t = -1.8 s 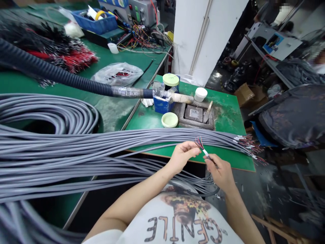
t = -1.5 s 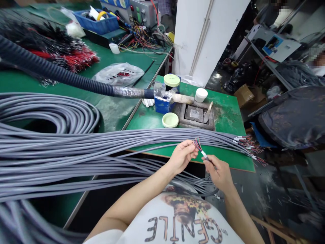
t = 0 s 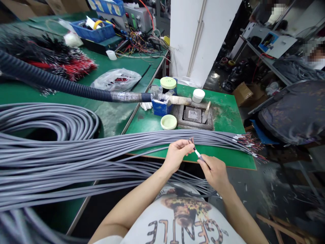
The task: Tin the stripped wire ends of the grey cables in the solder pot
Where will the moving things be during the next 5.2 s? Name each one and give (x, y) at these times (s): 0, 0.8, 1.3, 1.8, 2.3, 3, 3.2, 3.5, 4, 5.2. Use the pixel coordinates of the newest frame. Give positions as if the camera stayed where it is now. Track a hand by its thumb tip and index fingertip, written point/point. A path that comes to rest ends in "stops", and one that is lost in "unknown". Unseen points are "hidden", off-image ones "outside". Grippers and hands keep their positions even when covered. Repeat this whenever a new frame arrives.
grey cable with stripped wire ends: (201, 157) (202, 151) (190, 129) (183, 123) (201, 116) (208, 118) (208, 117) (201, 118) (185, 121) (207, 119)
left hand: (194, 145)/(193, 148) (192, 147)/(191, 148) (179, 148)/(181, 150) stops
right hand: (200, 161)/(198, 160) (197, 148)/(195, 150) (179, 122)/(184, 128) (171, 119)/(173, 122) (189, 111)/(192, 114) (199, 112)/(200, 115) (199, 111)/(201, 115) (187, 111)/(192, 116) (172, 117)/(174, 120) (198, 112)/(200, 115)

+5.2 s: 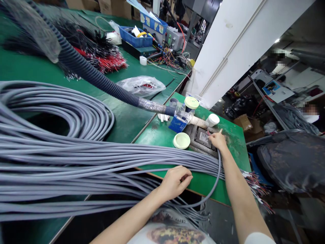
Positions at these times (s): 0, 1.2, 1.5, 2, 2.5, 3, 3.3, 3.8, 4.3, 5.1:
grey cable with stripped wire ends: (217, 147) (206, 181) (204, 186) (205, 198) (202, 194) (196, 188) (192, 179) (204, 148) (196, 129) (208, 126)
left hand: (191, 176)/(191, 179) (203, 179)/(203, 170) (202, 176)/(204, 179) (208, 192)/(206, 189) (205, 191)/(199, 188) (196, 182)/(194, 180) (190, 171)/(190, 172) (175, 159)/(174, 153) (168, 156)/(169, 151) (167, 156)/(168, 151)
right hand: (210, 137)/(210, 140) (207, 175)/(203, 163) (205, 178)/(201, 168) (200, 170)/(200, 179) (200, 172)/(203, 178) (205, 172)/(200, 175) (203, 184)/(196, 178) (207, 150)/(202, 145) (192, 130)/(191, 130) (204, 128)/(203, 128)

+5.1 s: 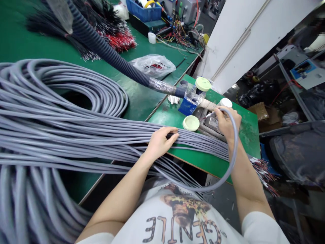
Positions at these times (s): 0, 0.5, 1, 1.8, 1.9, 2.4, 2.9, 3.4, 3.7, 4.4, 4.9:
grey cable with stripped wire ends: (220, 108) (233, 115) (231, 116) (211, 169) (213, 171) (214, 174) (214, 176) (216, 180) (217, 181) (215, 183) (217, 179)
left hand: (178, 135)/(178, 131) (178, 135)/(178, 131) (178, 135)/(178, 131) (210, 160)/(211, 162) (211, 162)/(212, 165) (214, 167)/(214, 170) (213, 168)/(212, 175) (215, 169)/(213, 178) (215, 169)/(216, 177) (216, 169)/(216, 179) (215, 168)/(209, 170)
right hand: (215, 110)/(214, 110) (229, 115)/(228, 116) (226, 116)/(225, 116) (217, 179)/(213, 172) (218, 180)/(214, 173) (212, 178)/(213, 183) (213, 180)/(212, 186) (216, 184)/(213, 187) (217, 185)/(215, 188) (214, 185)/(212, 195) (215, 181)/(211, 189)

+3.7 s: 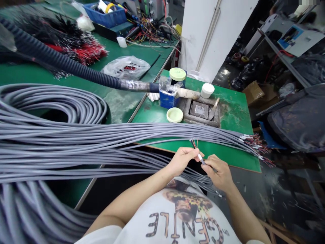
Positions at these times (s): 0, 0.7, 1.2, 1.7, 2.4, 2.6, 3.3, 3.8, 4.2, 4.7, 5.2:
grey cable with stripped wire ends: (204, 162) (202, 164) (203, 160) (201, 159) (200, 157) (197, 154) (185, 120) (190, 119) (210, 118) (210, 120) (219, 123)
left hand: (199, 150)/(202, 158) (199, 150)/(202, 160) (197, 150)/(194, 153) (193, 142)/(193, 143) (191, 148)/(192, 147) (188, 148)/(190, 147) (175, 136)/(177, 134) stops
right hand: (204, 166)/(203, 169) (201, 166)/(201, 176) (203, 163)/(201, 171) (200, 162)/(199, 170) (195, 147)/(193, 152) (190, 142)/(189, 145) (177, 110)/(180, 115) (183, 108)/(185, 112) (205, 107)/(206, 110) (205, 109)/(205, 111) (217, 114)/(218, 118)

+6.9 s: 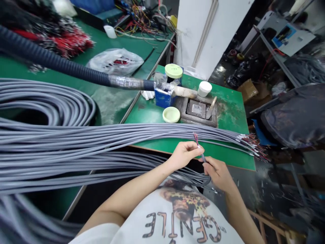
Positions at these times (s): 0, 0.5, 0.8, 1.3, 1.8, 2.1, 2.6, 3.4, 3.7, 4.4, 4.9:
grey cable with stripped wire ends: (203, 157) (204, 156) (203, 155) (207, 152) (196, 137) (192, 123) (188, 120) (211, 118) (211, 118) (189, 118) (193, 117)
left hand: (205, 151)/(201, 155) (196, 141)/(196, 142) (196, 140)/(195, 142) (198, 143)/(197, 144) (185, 135)/(185, 135) (179, 137)/(181, 137) stops
right hand: (204, 163)/(200, 163) (204, 157)/(200, 160) (204, 157)/(199, 161) (201, 147)/(199, 141) (188, 131)/(187, 134) (178, 114)/(181, 119) (174, 112)/(175, 115) (202, 107)/(203, 109) (202, 108)/(203, 110) (173, 111)/(176, 115) (178, 108)/(181, 113)

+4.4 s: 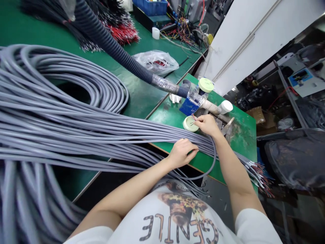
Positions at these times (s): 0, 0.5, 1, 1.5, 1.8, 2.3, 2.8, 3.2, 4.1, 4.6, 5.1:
grey cable with stripped wire ends: (209, 133) (213, 134) (227, 137) (226, 137) (227, 144) (222, 165) (217, 166) (217, 169) (216, 168) (215, 168) (210, 169)
left hand: (197, 151)/(198, 150) (197, 151)/(198, 151) (197, 151)/(198, 151) (197, 151)/(198, 151) (201, 150)/(203, 147) (214, 150)/(214, 151) (214, 157)/(219, 157) (220, 162)/(220, 162) (220, 163)/(212, 158) (218, 162)/(215, 156) (213, 158)/(213, 153)
right hand: (196, 122)/(197, 126) (202, 121)/(202, 126) (220, 125)/(220, 127) (220, 125)/(219, 127) (222, 133)/(223, 140) (214, 154)/(211, 158) (212, 162)/(209, 168) (219, 160)/(218, 157) (215, 155)/(216, 155) (218, 156)/(217, 155) (229, 154)/(227, 153)

